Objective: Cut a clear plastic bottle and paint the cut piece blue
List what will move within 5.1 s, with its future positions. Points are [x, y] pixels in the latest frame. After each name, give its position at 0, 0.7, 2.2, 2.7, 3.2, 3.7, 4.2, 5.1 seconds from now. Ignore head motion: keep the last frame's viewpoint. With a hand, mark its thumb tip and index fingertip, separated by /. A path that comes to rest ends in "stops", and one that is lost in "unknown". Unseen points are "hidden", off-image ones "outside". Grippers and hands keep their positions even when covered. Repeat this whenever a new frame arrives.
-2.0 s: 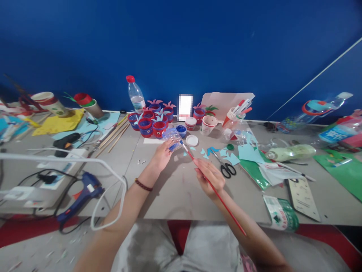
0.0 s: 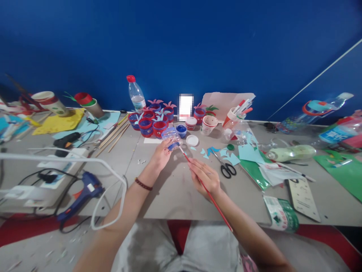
long red paintbrush: [205, 188] [205, 186] [221, 188] [220, 188] [209, 192] [217, 181] [215, 181] [222, 176]
left hand: [170, 138]/[173, 138] [170, 138]/[172, 137] [173, 139]/[174, 137] [172, 139]/[175, 138] [175, 140]/[174, 139] [176, 141]/[171, 138] [179, 143]/[172, 140] [176, 142]/[171, 139]
right hand: [194, 172]/[188, 163] [194, 170]/[189, 164] [201, 169]/[195, 165] [200, 170]/[194, 166] [192, 173]/[186, 170] [196, 168]/[192, 169] [196, 167]/[191, 168] [202, 163]/[198, 164]

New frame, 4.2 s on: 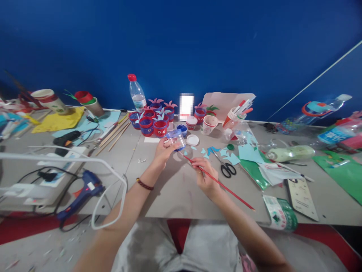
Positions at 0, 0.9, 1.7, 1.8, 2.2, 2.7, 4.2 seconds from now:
long red paintbrush: [215, 180] [223, 175] [226, 173] [227, 173] [227, 165] [227, 165] [234, 170]
right hand: [197, 166]/[192, 167] [203, 162]/[199, 163] [203, 163]/[200, 163] [204, 162]/[201, 163] [207, 159]/[205, 160] [209, 157]/[207, 159] [212, 160]/[210, 160]

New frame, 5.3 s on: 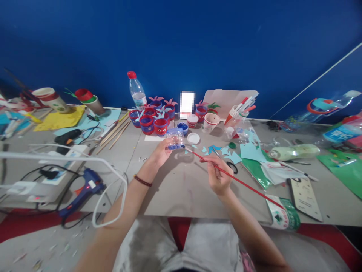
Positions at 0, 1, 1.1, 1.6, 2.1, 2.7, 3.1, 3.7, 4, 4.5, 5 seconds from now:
clear plastic bottle piece with blue edges: [174, 139] [174, 138] [174, 138] [176, 140] [175, 139] [178, 142] [177, 142] [175, 140] [175, 139] [183, 144] [189, 146]
long red paintbrush: [233, 178] [226, 178] [229, 178] [230, 169] [234, 166] [228, 174] [229, 171] [233, 168] [234, 167] [224, 172] [217, 170]
left hand: [173, 138]/[176, 138] [172, 137]/[175, 137] [172, 137]/[175, 137] [173, 139]/[178, 139] [172, 137]/[177, 138] [179, 141]/[177, 140] [177, 139]/[177, 140] [172, 138]/[178, 139] [171, 137]/[178, 138] [178, 143]/[184, 141] [183, 146]/[187, 143]
right hand: [210, 163]/[204, 162] [205, 164]/[199, 161] [207, 164]/[200, 163] [208, 160]/[204, 159] [213, 157]/[207, 157] [202, 163]/[197, 162] [205, 161]/[200, 161] [209, 159]/[204, 159] [211, 158]/[206, 158] [214, 154]/[208, 153] [207, 158]/[207, 156]

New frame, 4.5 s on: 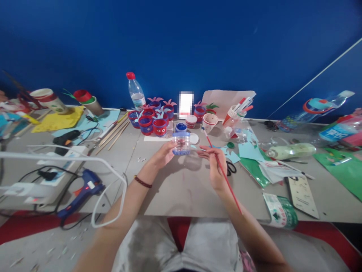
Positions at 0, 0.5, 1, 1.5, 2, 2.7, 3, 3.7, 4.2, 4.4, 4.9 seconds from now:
clear plastic bottle piece with blue edges: [182, 144] [188, 146] [185, 146] [177, 142] [177, 146] [177, 150] [176, 149] [175, 144] stops
long red paintbrush: [223, 172] [215, 169] [211, 172] [231, 167] [221, 152] [214, 153] [215, 153] [217, 152] [219, 151] [220, 151] [229, 154]
left hand: [177, 143]/[182, 141] [182, 146]/[186, 143] [186, 149]/[189, 143] [171, 141]/[180, 139] [171, 147]/[180, 140] [171, 151]/[181, 140] [169, 150]/[180, 145] [170, 146]/[179, 140] [173, 144]/[179, 139] stops
right hand: [212, 154]/[207, 152] [205, 158]/[205, 156] [200, 161]/[199, 157] [217, 153]/[210, 149] [213, 148]/[208, 151] [209, 149]/[205, 154] [211, 149]/[206, 153] [213, 148]/[209, 152] [215, 147]/[211, 152] [216, 148]/[212, 152] [217, 150]/[212, 154]

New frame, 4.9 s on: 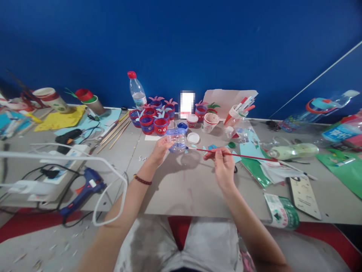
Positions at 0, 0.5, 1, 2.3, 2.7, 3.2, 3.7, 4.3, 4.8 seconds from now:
long red paintbrush: [231, 154] [236, 169] [235, 172] [228, 160] [231, 160] [232, 166] [237, 168] [236, 167] hidden
left hand: [176, 141]/[178, 137] [178, 141]/[178, 137] [177, 140]/[177, 136] [178, 141]/[181, 140] [176, 139]/[179, 139] [181, 142]/[182, 141] [177, 139]/[179, 139] [179, 142]/[181, 140] [171, 136]/[177, 137]
right hand: [218, 150]/[213, 153] [211, 157]/[206, 158] [209, 160]/[203, 162] [210, 153]/[213, 159] [214, 150]/[216, 158] [209, 155]/[212, 163] stops

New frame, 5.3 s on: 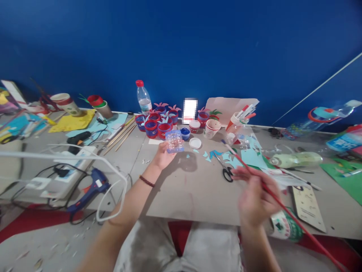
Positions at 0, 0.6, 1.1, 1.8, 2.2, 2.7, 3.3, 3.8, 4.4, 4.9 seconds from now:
clear plastic bottle piece with blue edges: [174, 141] [173, 141] [174, 142] [174, 142] [173, 141] [175, 143] [176, 139] [182, 146] [179, 144] [177, 144]
long red paintbrush: hidden [221, 206] [220, 205] [220, 205] [223, 208] [222, 208] [232, 187] [229, 189] [212, 205] [210, 205]
left hand: [170, 140]/[178, 139] [167, 139]/[178, 138] [168, 140]/[178, 139] [169, 141]/[177, 140] [167, 140]/[176, 138] [168, 140]/[178, 140] [173, 137]/[176, 138] [184, 146]/[183, 141] [181, 142]/[180, 140] [180, 141]/[178, 140]

